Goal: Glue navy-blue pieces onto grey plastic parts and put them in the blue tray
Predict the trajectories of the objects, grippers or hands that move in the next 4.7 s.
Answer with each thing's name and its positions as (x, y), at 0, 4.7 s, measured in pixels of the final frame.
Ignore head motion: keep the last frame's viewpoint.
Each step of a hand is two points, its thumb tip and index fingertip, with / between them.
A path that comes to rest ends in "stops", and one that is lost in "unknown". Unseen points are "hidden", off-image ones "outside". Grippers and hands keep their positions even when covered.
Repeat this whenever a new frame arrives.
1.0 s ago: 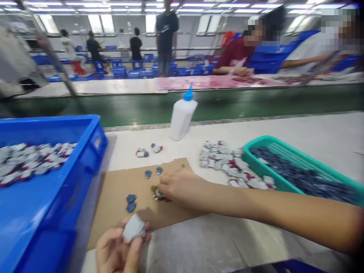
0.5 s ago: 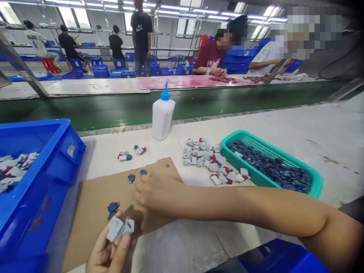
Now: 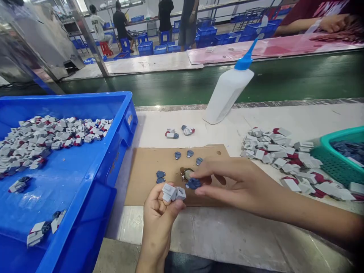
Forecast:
left hand: (182, 195)/(172, 185) outside/(324, 192)
right hand: (199, 189)/(193, 181) outside

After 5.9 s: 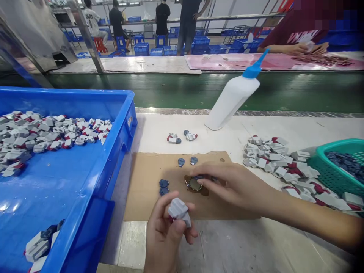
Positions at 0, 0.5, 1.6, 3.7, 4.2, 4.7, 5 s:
grey plastic part: (179, 211) (167, 212) (181, 211) hidden hidden hidden hidden
navy-blue plastic piece: (200, 178) (195, 183) (199, 209) hidden hidden hidden hidden
grey plastic part: hidden hidden hidden hidden hidden (354, 228) outside
left hand: (182, 216)/(173, 192) (176, 218)/(162, 198) (192, 216)/(176, 200) unknown
right hand: (202, 178)/(190, 177) (203, 182)/(193, 181) (204, 218)/(202, 205) unknown

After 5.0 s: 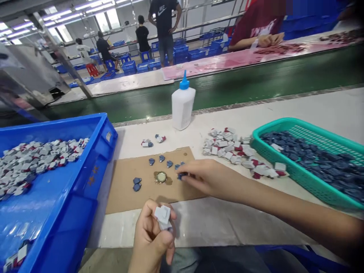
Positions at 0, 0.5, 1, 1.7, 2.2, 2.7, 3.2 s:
grey plastic part: (163, 217) (134, 197) (136, 191) (138, 193) (139, 196) (146, 196) (134, 201)
navy-blue plastic piece: (182, 175) (158, 175) (155, 173) (144, 188) (144, 191) (152, 190) (143, 196)
left hand: (172, 229)/(163, 220) (134, 197)/(129, 189) (137, 192)/(135, 185) (142, 194)/(136, 186) (146, 200)/(136, 190) (152, 199)/(143, 191) (140, 200)/(137, 196)
right hand: (186, 177)/(179, 177) (160, 175)/(163, 178) (153, 175)/(157, 174) (145, 191)/(147, 187) (143, 196)/(146, 194) (146, 200)/(154, 193) (139, 163)/(137, 171)

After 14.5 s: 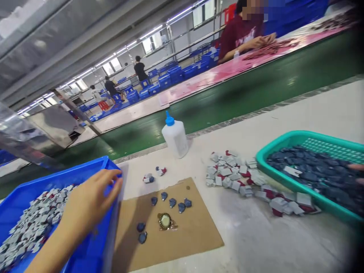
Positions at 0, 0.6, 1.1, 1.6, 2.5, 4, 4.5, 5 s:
grey plastic part: hidden (207, 168) (149, 241) (125, 242) (124, 238) (133, 243) (137, 246) (142, 251)
navy-blue plastic piece: hidden (361, 185) (216, 209) (160, 215) hidden (140, 236) (144, 240) (147, 244)
left hand: (121, 180)/(121, 175) (221, 173)/(214, 169) (145, 224)/(157, 231) (119, 244)/(124, 233) (122, 240)/(129, 234) (135, 245)/(136, 235) (143, 246)/(138, 239) (149, 253)/(142, 248)

